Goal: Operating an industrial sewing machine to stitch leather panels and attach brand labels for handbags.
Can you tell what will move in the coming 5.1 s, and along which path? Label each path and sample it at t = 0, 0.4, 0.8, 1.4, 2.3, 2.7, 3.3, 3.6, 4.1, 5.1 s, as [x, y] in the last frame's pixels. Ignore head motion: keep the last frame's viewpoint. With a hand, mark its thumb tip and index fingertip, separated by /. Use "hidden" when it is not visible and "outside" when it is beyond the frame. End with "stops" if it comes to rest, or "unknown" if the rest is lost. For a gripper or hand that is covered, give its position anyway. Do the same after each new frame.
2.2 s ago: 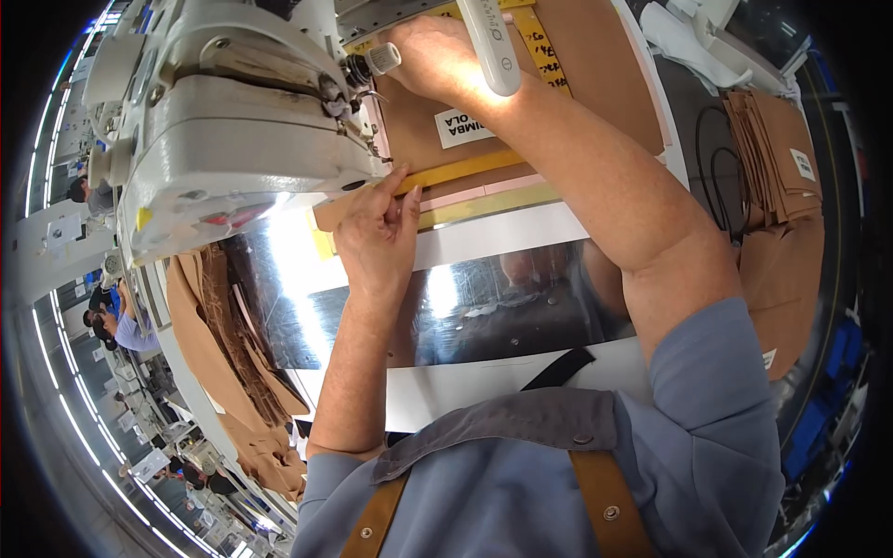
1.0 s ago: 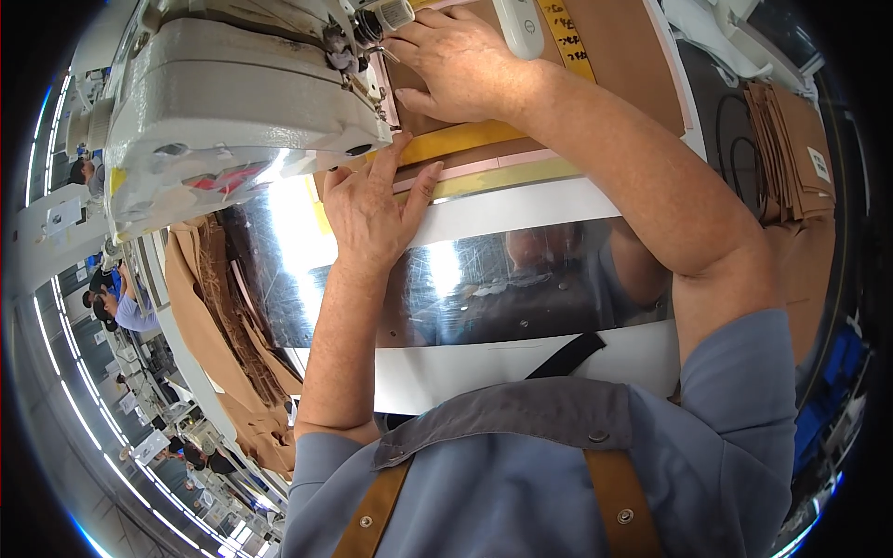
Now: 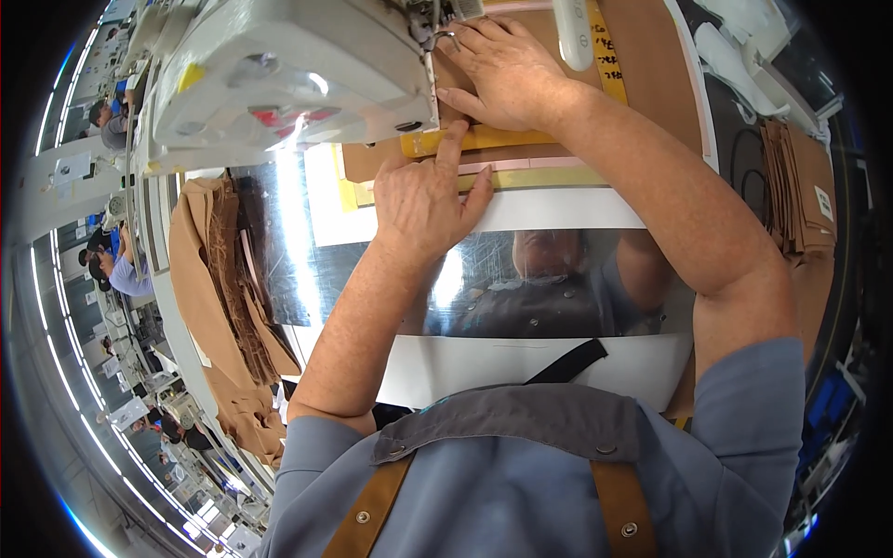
brown labelled panel in yellow template frame: [516, 73] [516, 64] [518, 66] [519, 77] [523, 122] [524, 143] [528, 172] stops
left hand: [482, 167]/[466, 120] [484, 164]/[459, 116] [490, 168]/[461, 116] [493, 178]/[463, 131] [496, 240]/[472, 181] [496, 263]/[474, 203] [498, 290]/[478, 234] [477, 246]/[463, 195] [462, 190]/[445, 141] [498, 187]/[466, 133]
right hand: [442, 89]/[446, 38] [443, 79]/[449, 32] [443, 80]/[448, 33] [451, 92]/[445, 40] [464, 127]/[450, 85] [468, 151]/[453, 106] [473, 184]/[455, 132] [474, 185]/[456, 131] [470, 187]/[454, 131] [580, 120]/[593, 104]

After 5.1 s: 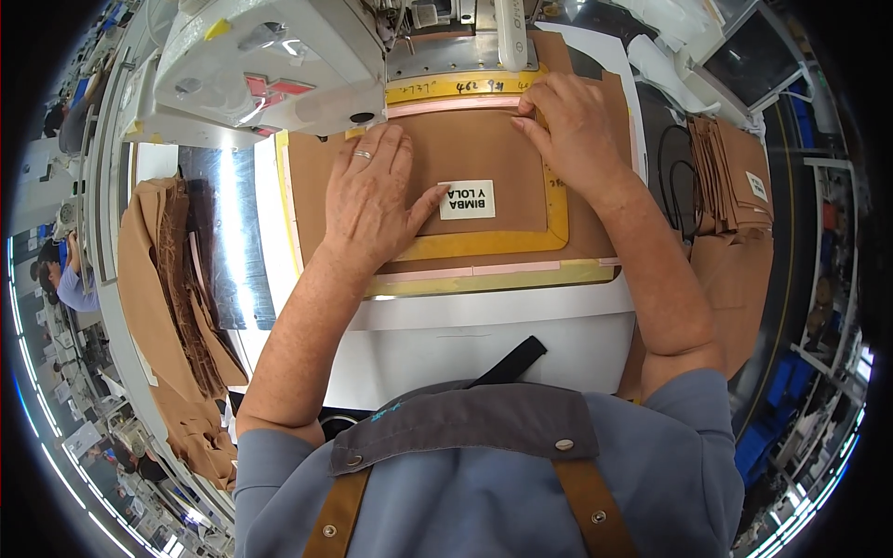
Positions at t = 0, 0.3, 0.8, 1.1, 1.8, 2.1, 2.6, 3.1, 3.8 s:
left hand: [437, 184]/[409, 135] [449, 187]/[424, 132] [458, 184]/[424, 131] [498, 141]/[505, 110] [518, 166]/[518, 133] [519, 165]/[518, 128] [522, 164]/[526, 119] [494, 179]/[487, 123] [476, 183]/[466, 124]
right hand: [515, 122]/[528, 107] [508, 117]/[519, 109] [529, 121]/[535, 108] [529, 121]/[534, 111] [530, 117]/[535, 114] [532, 115]/[536, 112] [533, 122]/[536, 118] [537, 147]/[534, 128] [493, 159]/[472, 114]

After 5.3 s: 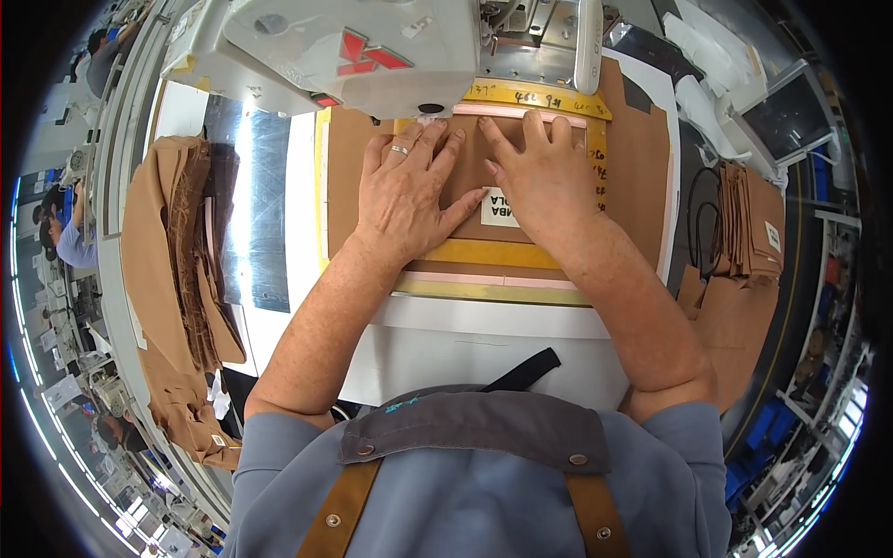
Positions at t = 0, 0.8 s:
left hand: [476, 191]/[459, 136] [447, 182]/[427, 132]
right hand: [496, 164]/[488, 123] [476, 166]/[473, 121]

